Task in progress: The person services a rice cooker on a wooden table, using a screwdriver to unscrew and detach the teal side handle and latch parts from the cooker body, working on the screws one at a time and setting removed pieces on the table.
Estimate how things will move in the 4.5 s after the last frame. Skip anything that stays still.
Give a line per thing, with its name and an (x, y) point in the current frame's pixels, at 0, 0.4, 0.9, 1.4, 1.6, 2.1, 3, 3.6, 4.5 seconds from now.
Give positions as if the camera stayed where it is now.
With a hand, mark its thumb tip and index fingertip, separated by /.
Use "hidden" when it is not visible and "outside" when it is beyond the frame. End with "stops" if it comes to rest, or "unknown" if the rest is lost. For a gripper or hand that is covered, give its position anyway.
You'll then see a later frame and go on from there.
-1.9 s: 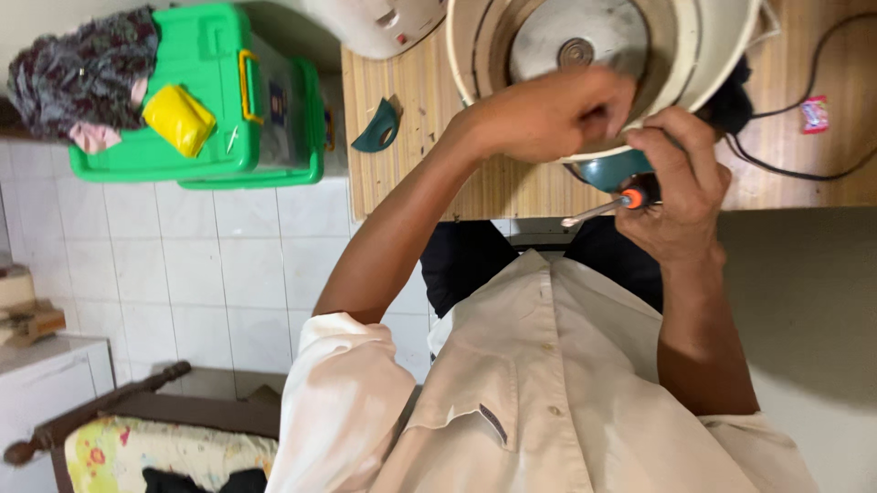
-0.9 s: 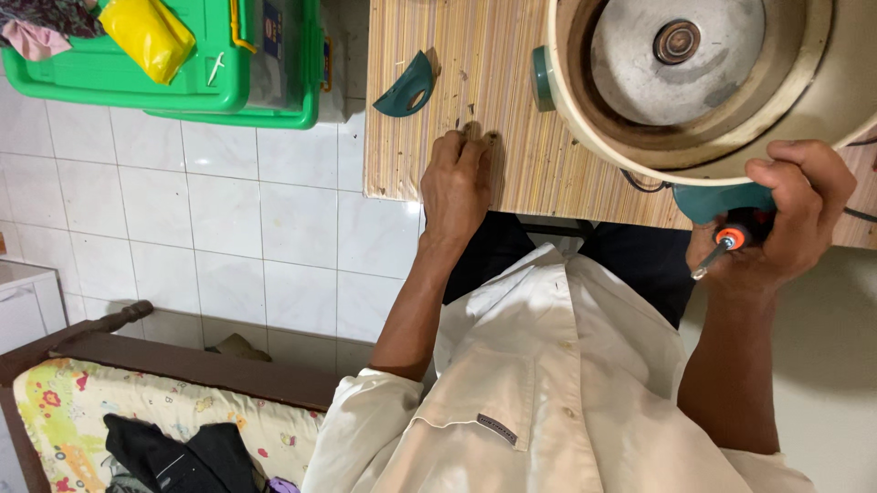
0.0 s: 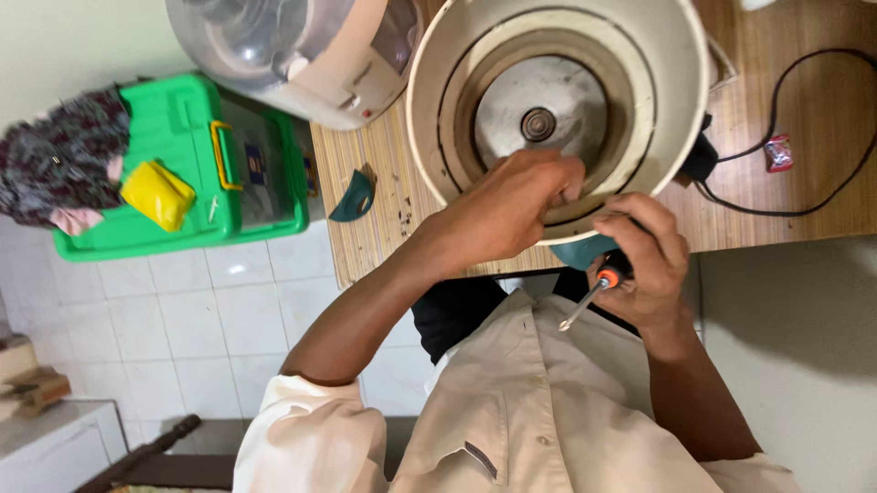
cream rice cooker body with teal handle: (555, 110) (561, 102) (556, 102) (557, 101) (557, 102) (559, 103) (561, 107) (559, 113) (534, 138)
left hand: (539, 205)/(562, 192) (573, 221)/(585, 217) (570, 219)/(583, 216) (573, 222)/(580, 216) (574, 221)/(579, 217) (569, 221)/(570, 222) (575, 225)/(573, 226) (554, 158)/(559, 140) (423, 229)/(417, 223)
right hand: (592, 243)/(603, 217) (591, 246)/(605, 210) (594, 245)/(603, 210) (590, 239)/(602, 208) (593, 240)/(604, 209) (597, 239)/(607, 208) (599, 242)/(609, 213) (599, 244)/(606, 217) (562, 240)/(592, 223)

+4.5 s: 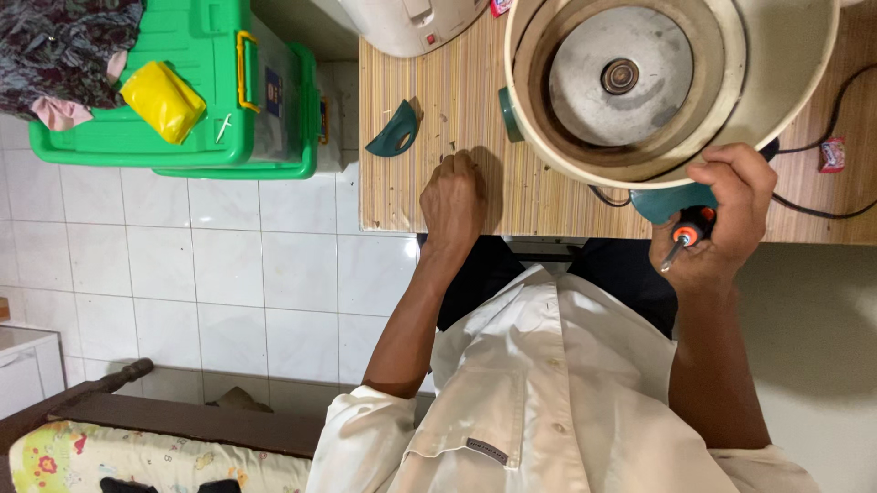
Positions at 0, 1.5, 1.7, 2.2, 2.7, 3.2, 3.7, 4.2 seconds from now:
cream rice cooker body with teal handle: (655, 66) (688, 31) (692, 29) stops
black and orange screwdriver: (685, 236) (700, 226) stops
left hand: (472, 173)/(468, 164) (672, 172)/(668, 169) (667, 172)/(663, 170) (668, 173)/(672, 168) (668, 172)/(684, 156) (663, 169)/(684, 144) (667, 167)/(670, 165) (665, 167)/(652, 167)
right hand: (655, 185)/(697, 167) (691, 193)/(716, 154) (688, 189)/(719, 153) stops

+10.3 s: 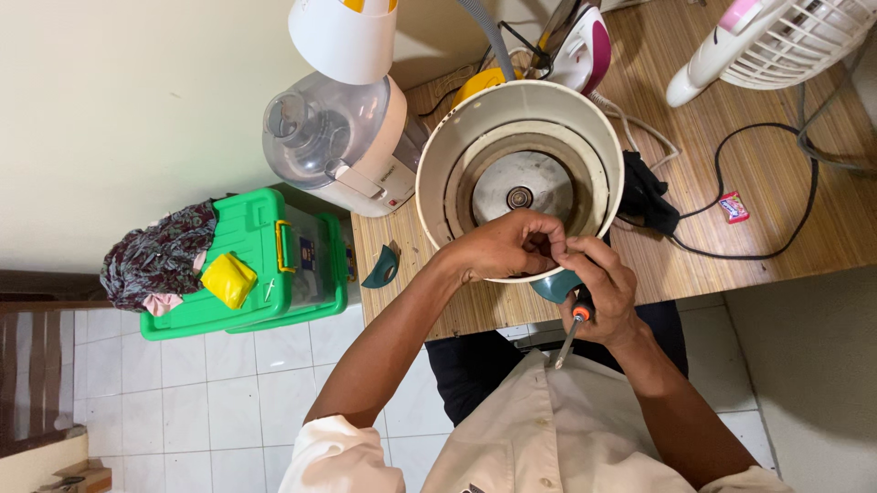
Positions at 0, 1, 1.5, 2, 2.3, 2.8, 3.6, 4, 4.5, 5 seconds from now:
left hand: (553, 272)/(560, 262) (558, 266)/(558, 261) (555, 269)/(562, 264) (561, 267)/(569, 265) (563, 269)/(565, 268) (546, 264)/(546, 268) (521, 223)/(537, 225) (534, 259)/(534, 263) (518, 261)/(519, 269) (447, 199)/(448, 184)
right hand: (561, 280)/(565, 254) (558, 274)/(565, 253) (561, 279)/(567, 256) (564, 280)/(568, 257) (565, 279)/(570, 257) (572, 277)/(573, 260) (583, 285)/(583, 268) stops

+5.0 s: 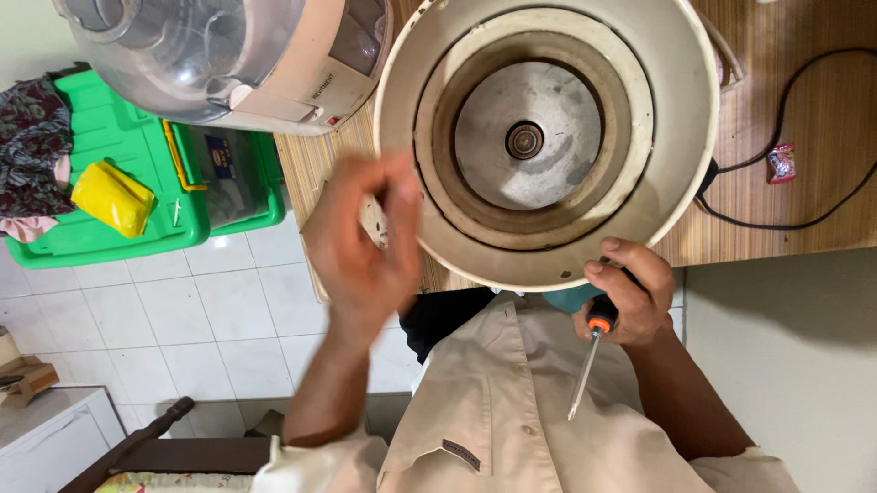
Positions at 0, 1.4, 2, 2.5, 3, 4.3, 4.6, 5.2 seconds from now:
cream rice cooker body with teal handle: (544, 134) (544, 136) (550, 139) (546, 193) (538, 187) (532, 201) (557, 251) (547, 321)
black and orange screwdriver: (599, 326) (597, 326) (600, 328) (602, 356) (632, 349) hidden (751, 253) (699, 423)
left hand: (427, 191)/(429, 172) (532, 251)/(494, 253) (518, 215)/(501, 209) (502, 291)/(526, 285) (539, 310)/(557, 322) (530, 313)/(568, 308) (538, 358)/(547, 357) (547, 369)/(554, 362)
right hand: (588, 278)/(598, 266) (589, 280)/(599, 268) (591, 283)/(597, 267) (565, 321)/(636, 300) (608, 302)/(644, 288) unknown

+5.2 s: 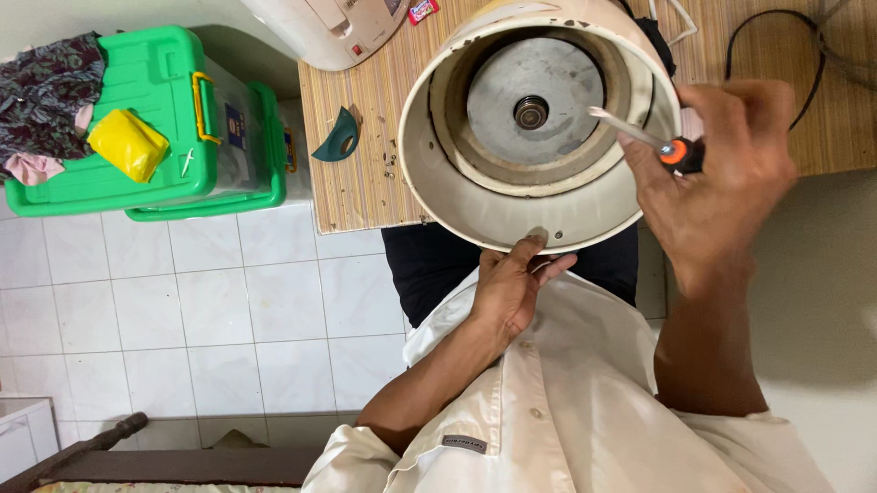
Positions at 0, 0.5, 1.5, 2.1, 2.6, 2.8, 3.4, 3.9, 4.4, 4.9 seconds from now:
cream rice cooker body with teal handle: (541, 126) (541, 128) (539, 129) (564, 67) (545, 55) (552, 42) (541, 22) (541, 22) (555, 21) (554, 23)
black and orange screwdriver: (673, 152) (520, 185) (506, 191) (580, 127) (649, 85) (663, 72) (614, 142) (660, 178) (598, 170) (595, 178)
left hand: (539, 238)/(545, 235) (537, 238)/(546, 230) (538, 239)/(551, 247) (553, 179)/(555, 190) (552, 133)/(559, 151) (544, 132)/(558, 159) (550, 177)/(548, 153) (520, 103)/(519, 97) (537, 123)/(532, 118) (541, 133)/(539, 127)
right hand: (633, 126)/(683, 111) (548, 198)/(545, 190) (531, 209)/(531, 203) (575, 141)/(585, 128) (616, 86)/(622, 93) (619, 77)/(619, 86) (557, 164)/(554, 161) (607, 185)/(603, 173) (554, 143)/(565, 136) (554, 150)/(560, 145)

